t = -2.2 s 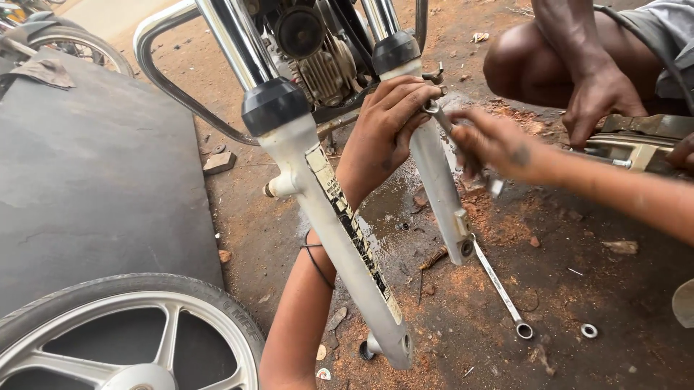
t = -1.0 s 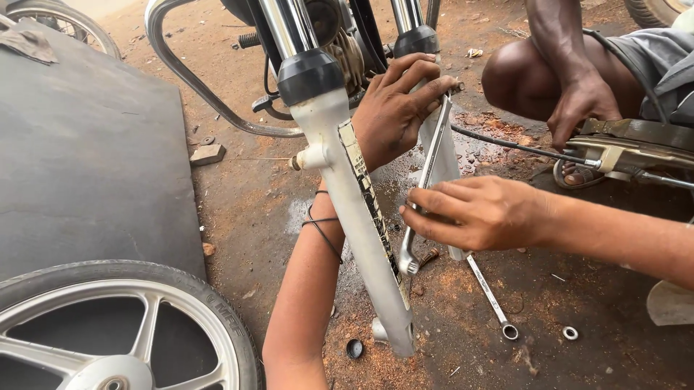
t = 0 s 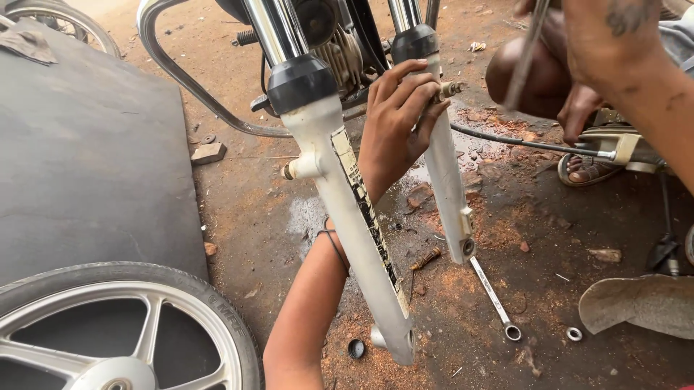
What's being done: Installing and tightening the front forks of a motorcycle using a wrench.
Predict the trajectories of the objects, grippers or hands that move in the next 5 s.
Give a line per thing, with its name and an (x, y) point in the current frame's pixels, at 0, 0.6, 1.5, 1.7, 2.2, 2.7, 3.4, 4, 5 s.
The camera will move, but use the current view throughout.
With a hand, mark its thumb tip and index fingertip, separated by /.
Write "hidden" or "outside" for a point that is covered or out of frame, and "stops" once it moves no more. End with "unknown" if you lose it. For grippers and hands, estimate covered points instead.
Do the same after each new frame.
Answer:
offset ring wrench: (470, 242) (526, 327) (491, 370) stops
left hand: (444, 105)/(437, 87) (446, 108)/(440, 92) (452, 118)/(454, 88) (455, 112)/(434, 92) (453, 98)/(460, 86) (462, 104)/(443, 87) (454, 98)/(450, 95) (472, 99)/(459, 76) (433, 95)/(424, 106)

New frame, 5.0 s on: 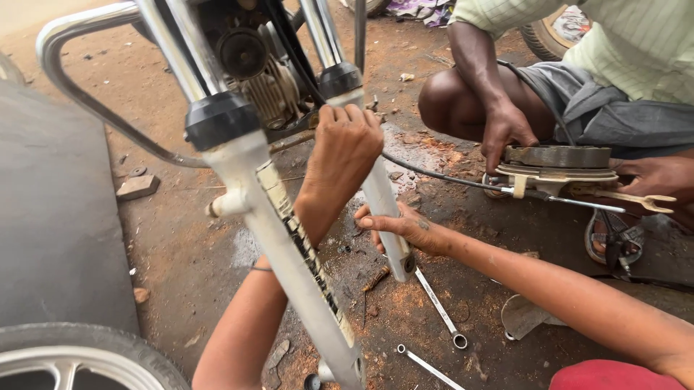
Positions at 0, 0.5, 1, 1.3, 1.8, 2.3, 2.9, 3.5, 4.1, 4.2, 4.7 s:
silver fork leg with worn black sticker: (284, 255) (284, 255) (284, 255) (284, 255) (284, 255) (316, 258) (296, 227) (267, 251) (269, 245) (268, 238) (272, 247)
plain silver fork leg: (378, 190) (381, 196) (381, 196) (381, 196) (381, 196) (395, 186) (392, 173) (403, 195) (408, 200) stops
left hand: (356, 123)/(349, 132) (382, 142)/(357, 140) (241, 210)/(235, 200) (205, 225)/(198, 222) (244, 279)/(278, 187) (341, 259)/(342, 254) (317, 233)/(291, 255) (291, 237)/(269, 243) (296, 244)/(286, 245) (293, 239)/(280, 241) (313, 284)/(302, 274)
right hand: (367, 224)/(360, 217) (420, 175)/(425, 149) (356, 156)/(323, 133) (354, 151)/(334, 103) (390, 143)/(400, 93) (377, 213)/(358, 196) (376, 203)/(396, 189) (394, 253)/(389, 233) (398, 259)/(395, 243) stops

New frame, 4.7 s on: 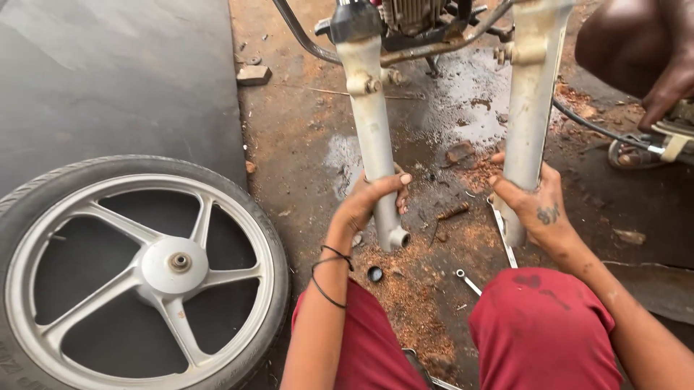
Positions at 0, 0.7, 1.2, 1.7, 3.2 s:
left hand: (409, 176)/(398, 169) (404, 173)/(388, 174) (407, 191)/(394, 188) (406, 197)/(397, 192) (407, 175)/(390, 167)
right hand: (492, 179)/(495, 162) (496, 182)/(499, 161) (496, 180)/(501, 163) (496, 182)/(503, 171) (501, 220)/(507, 182)

